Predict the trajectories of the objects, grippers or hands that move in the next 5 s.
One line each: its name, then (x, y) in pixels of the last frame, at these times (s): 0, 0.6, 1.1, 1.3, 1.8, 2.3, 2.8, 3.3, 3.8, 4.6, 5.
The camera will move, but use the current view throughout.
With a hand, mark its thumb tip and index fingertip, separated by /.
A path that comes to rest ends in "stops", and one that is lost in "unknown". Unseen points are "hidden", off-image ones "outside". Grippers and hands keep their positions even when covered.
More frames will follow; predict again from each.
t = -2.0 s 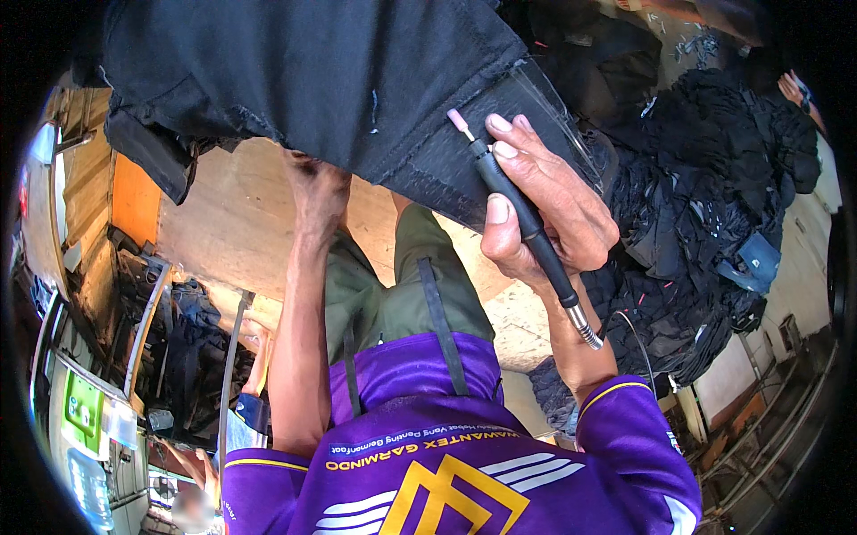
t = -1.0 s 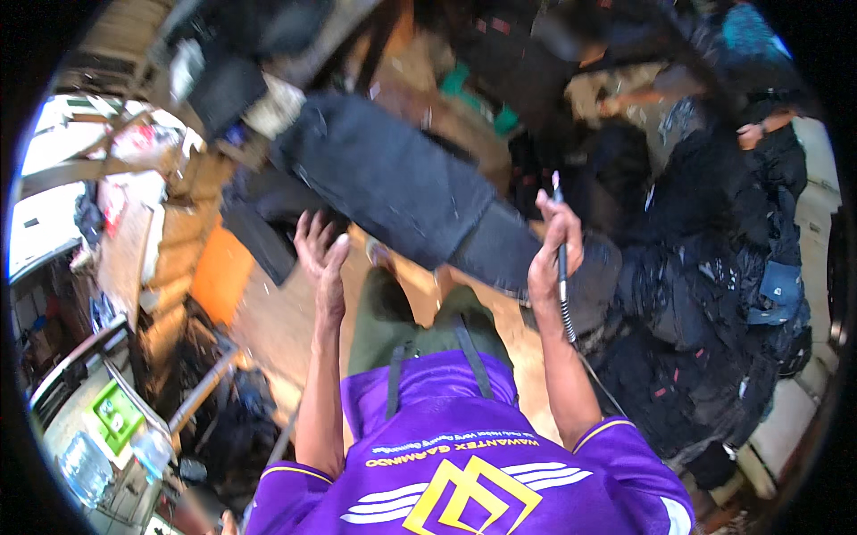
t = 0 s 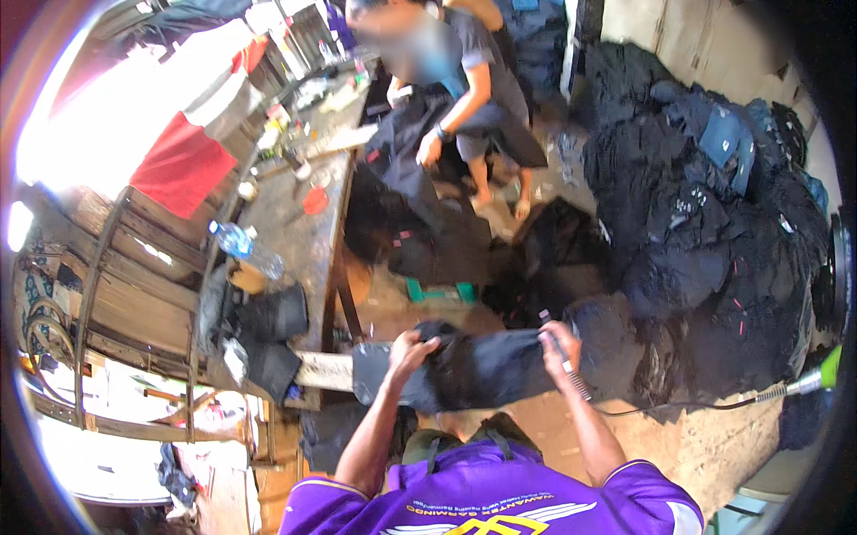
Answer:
rotary grinder handpiece with pink tip: (560, 352) (584, 388) (495, 452) (492, 484) (578, 474) (630, 378) (631, 346) (565, 365) (451, 385) (450, 357) (463, 354)
black denim shorts: (475, 370) (492, 431) (349, 461) (331, 444) (336, 427) stops
black denim shorts: (600, 345) (600, 345) (600, 345) (600, 345) (600, 345) (592, 349) (585, 350) (542, 380) (457, 381) (427, 377) (434, 375)
left hand: (437, 342)/(428, 349) (491, 432)/(486, 430) (340, 468)/(336, 465) (303, 450)/(287, 442) (425, 482)/(423, 472) (580, 370)/(567, 363) (600, 378)/(599, 367) (542, 411)/(539, 394) (383, 410)/(375, 398) (391, 379)/(377, 361) (409, 385)/(389, 361)
right hand: (545, 334)/(547, 332) (563, 373)/(567, 366) (474, 433)/(478, 414) (470, 459)/(477, 438) (569, 442)/(570, 435) (623, 362)/(622, 361) (611, 343)/(623, 328) (555, 356)/(562, 341) (437, 379)/(444, 366) (427, 355)/(433, 340) (446, 344)/(448, 333)

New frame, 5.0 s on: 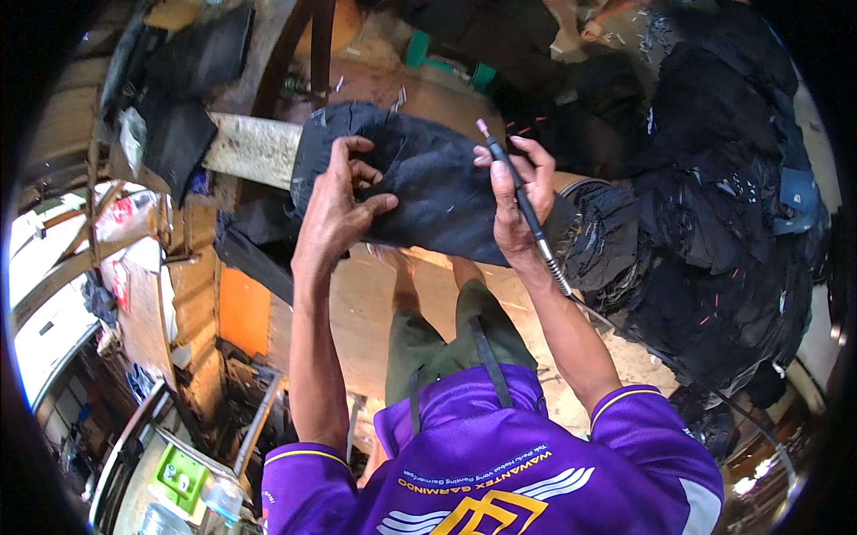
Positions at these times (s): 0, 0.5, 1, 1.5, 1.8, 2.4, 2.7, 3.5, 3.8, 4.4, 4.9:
rotary grinder handpiece with pink tip: (518, 194) (436, 223) (438, 227) (439, 225) (443, 224) (447, 218) (449, 214) (452, 201) (453, 199) (455, 204) (545, 224)
black denim shorts: (422, 181) (408, 170) (411, 167) (416, 164) (422, 164) (424, 165) (423, 165) (421, 163) (418, 162) (416, 167) (417, 177)
left hand: (392, 202)/(369, 149) (391, 201)/(355, 148) (389, 200)/(353, 148) (387, 199)/(351, 147) (387, 200)/(350, 146) (386, 200)/(346, 148) (386, 201)/(345, 151) (389, 205)/(348, 152) (385, 204)/(356, 155) (385, 203)/(359, 155) (407, 201)/(315, 149)
right hand: (497, 164)/(502, 143) (416, 213)/(409, 190) (417, 214)/(409, 193) (419, 212)/(414, 190) (417, 212)/(417, 189) (428, 206)/(423, 181) (429, 203)/(426, 178) (431, 193)/(433, 169) (429, 192)/(434, 166) (432, 192)/(433, 169) (505, 192)/(521, 174)

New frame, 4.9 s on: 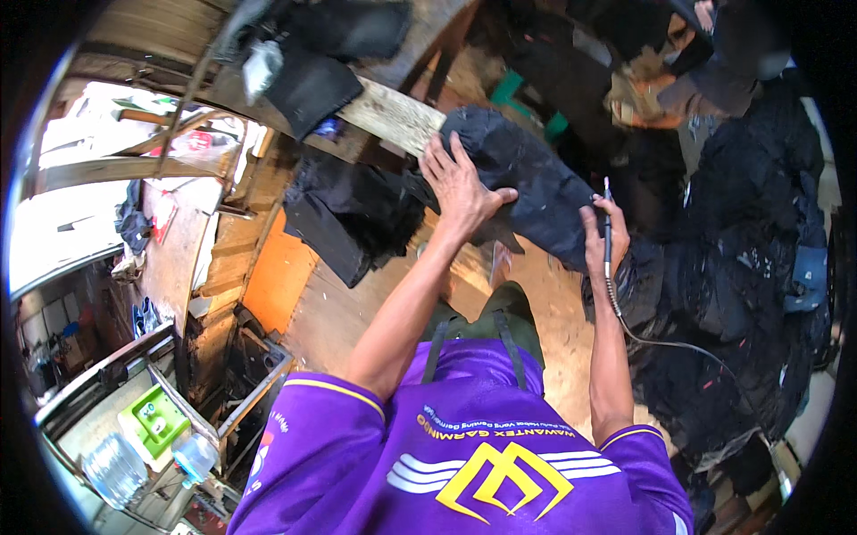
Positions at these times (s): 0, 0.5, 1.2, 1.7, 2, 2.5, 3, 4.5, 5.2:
rotary grinder handpiece with pink tip: (608, 234) (597, 218) (592, 210) (543, 172) (571, 199) (564, 194) (572, 192) (550, 209) (548, 204)
black denim shorts: (522, 181) (519, 209) (526, 195) (473, 168) (493, 171) (494, 173) stops
left hand: (511, 196)/(453, 135) (528, 181)/(521, 204) (543, 160)/(521, 171) (447, 142)/(427, 95) (491, 192)/(492, 162) (498, 191)/(496, 151) (467, 136)/(472, 128) (498, 194)/(497, 150) (496, 191)/(499, 146)
right hand: (584, 205)/(597, 195) (572, 198)/(593, 184) (567, 190)/(595, 181) (513, 155)/(546, 138) (545, 172)/(544, 165) (543, 181)/(546, 166) (549, 172)/(552, 159) (527, 197)/(523, 181) (527, 195)/(525, 180)

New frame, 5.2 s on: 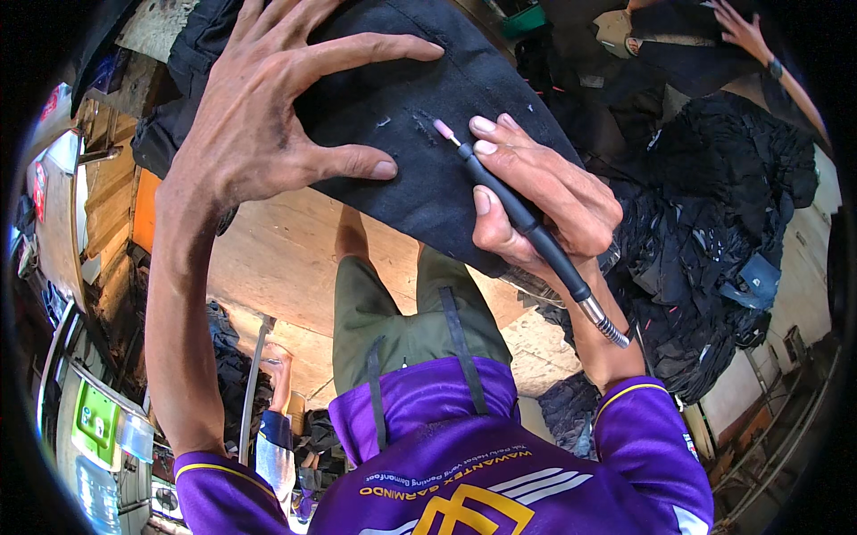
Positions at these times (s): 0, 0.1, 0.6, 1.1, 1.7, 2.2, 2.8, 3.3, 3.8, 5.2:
rotary grinder handpiece with pink tip: (525, 222) (529, 225) (512, 191) (530, 211) (570, 229) (606, 187) (562, 303) (535, 313) (541, 308) (544, 304)
black denim shorts: (408, 120) (408, 120) (408, 120) (408, 120) (408, 120) (355, 92) (375, 142) (382, 154) stops
left hand: (408, 164)/(434, 55) (400, 164)/(429, 52) (392, 170)/(417, 37) (393, 170)/(405, 41) (402, 125)/(396, 16) (321, 180)/(273, 155) (450, 247)/(434, 238) (444, 247)/(434, 237) (444, 250)/(430, 236) (435, 247)/(425, 234)
right hand: (479, 184)/(482, 150) (483, 187)/(487, 154) (457, 142)/(461, 107) (488, 170)/(488, 128) (527, 197)/(536, 162) (543, 137)/(573, 114) (550, 263)/(565, 222) (507, 288)/(508, 272) (514, 277)/(518, 260) (519, 275)/(525, 254)

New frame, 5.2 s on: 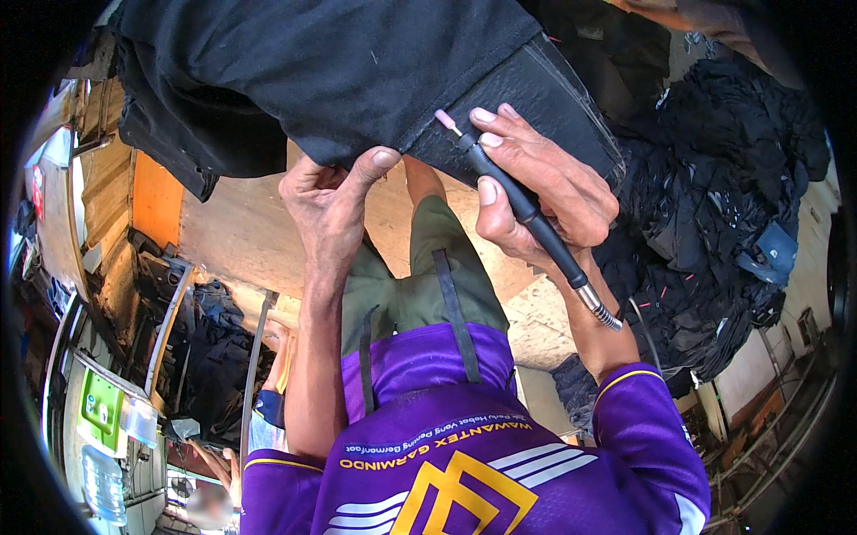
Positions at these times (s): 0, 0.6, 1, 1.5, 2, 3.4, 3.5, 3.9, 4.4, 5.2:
rotary grinder handpiece with pink tip: (524, 210) (524, 207) (525, 203) (540, 192) (539, 193) (553, 184) (561, 182) (550, 186) (565, 181) (565, 181)
left hand: (383, 154)/(373, 142) (387, 137)/(374, 123) (387, 138)/(374, 124) (383, 142)/(376, 126) (385, 138)/(374, 124) (375, 139)/(373, 124) (375, 136)/(373, 122) (373, 142)/(367, 119) (375, 131)/(373, 132) (373, 135)/(373, 130)
right hand: (486, 173)/(487, 138) (492, 175)/(485, 145) (486, 175)/(483, 142) (505, 159)/(507, 124) (506, 164)/(506, 128) (525, 153)/(524, 115) (533, 147)/(532, 110) (515, 160)/(515, 125) (529, 149)/(532, 110) (535, 149)/(536, 107)

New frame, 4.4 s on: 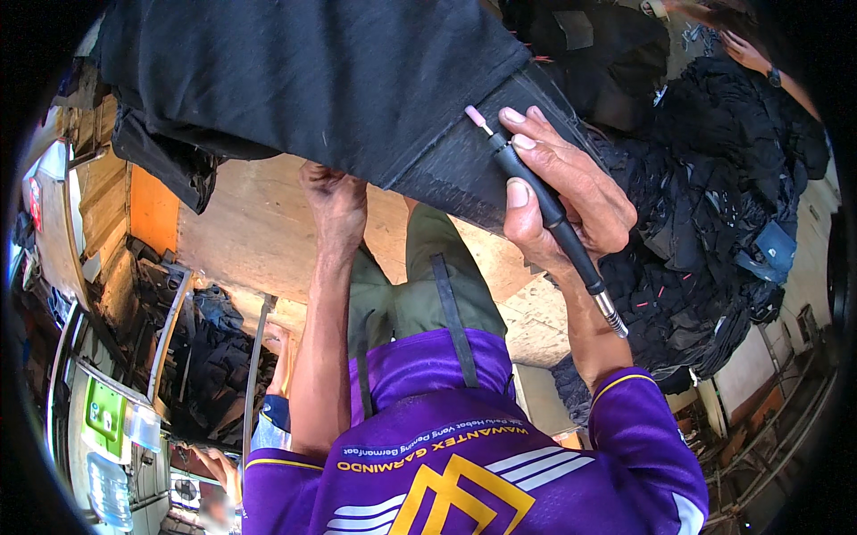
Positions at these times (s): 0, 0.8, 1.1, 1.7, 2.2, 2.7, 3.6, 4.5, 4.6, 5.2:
rotary grinder handpiece with pink tip: (549, 211) (549, 212) (545, 216) (554, 227) (619, 197) (577, 84) (605, 176) (351, 90) (361, 100) (373, 132)
black denim shorts: (315, 83) (312, 75) (309, 75) (307, 57) (249, 24) (274, 25) (383, 63) (285, 2) (256, 6) (245, 27)
left hand: (362, 152)/(359, 153) (360, 155)/(360, 150) (362, 157)/(363, 154) (372, 158)/(364, 135) (127, 52)/(116, 39) (145, 35)/(147, 36) outside unknown
right hand: (512, 178)/(516, 138) (519, 179)/(520, 135) (516, 185)/(518, 141) (524, 191)/(523, 154) (588, 110)/(610, 100) (516, 51)/(544, 27) (564, 155)/(605, 127) (266, 84)/(330, 16) (268, 76)/(328, 30) (328, 105)/(304, 66)

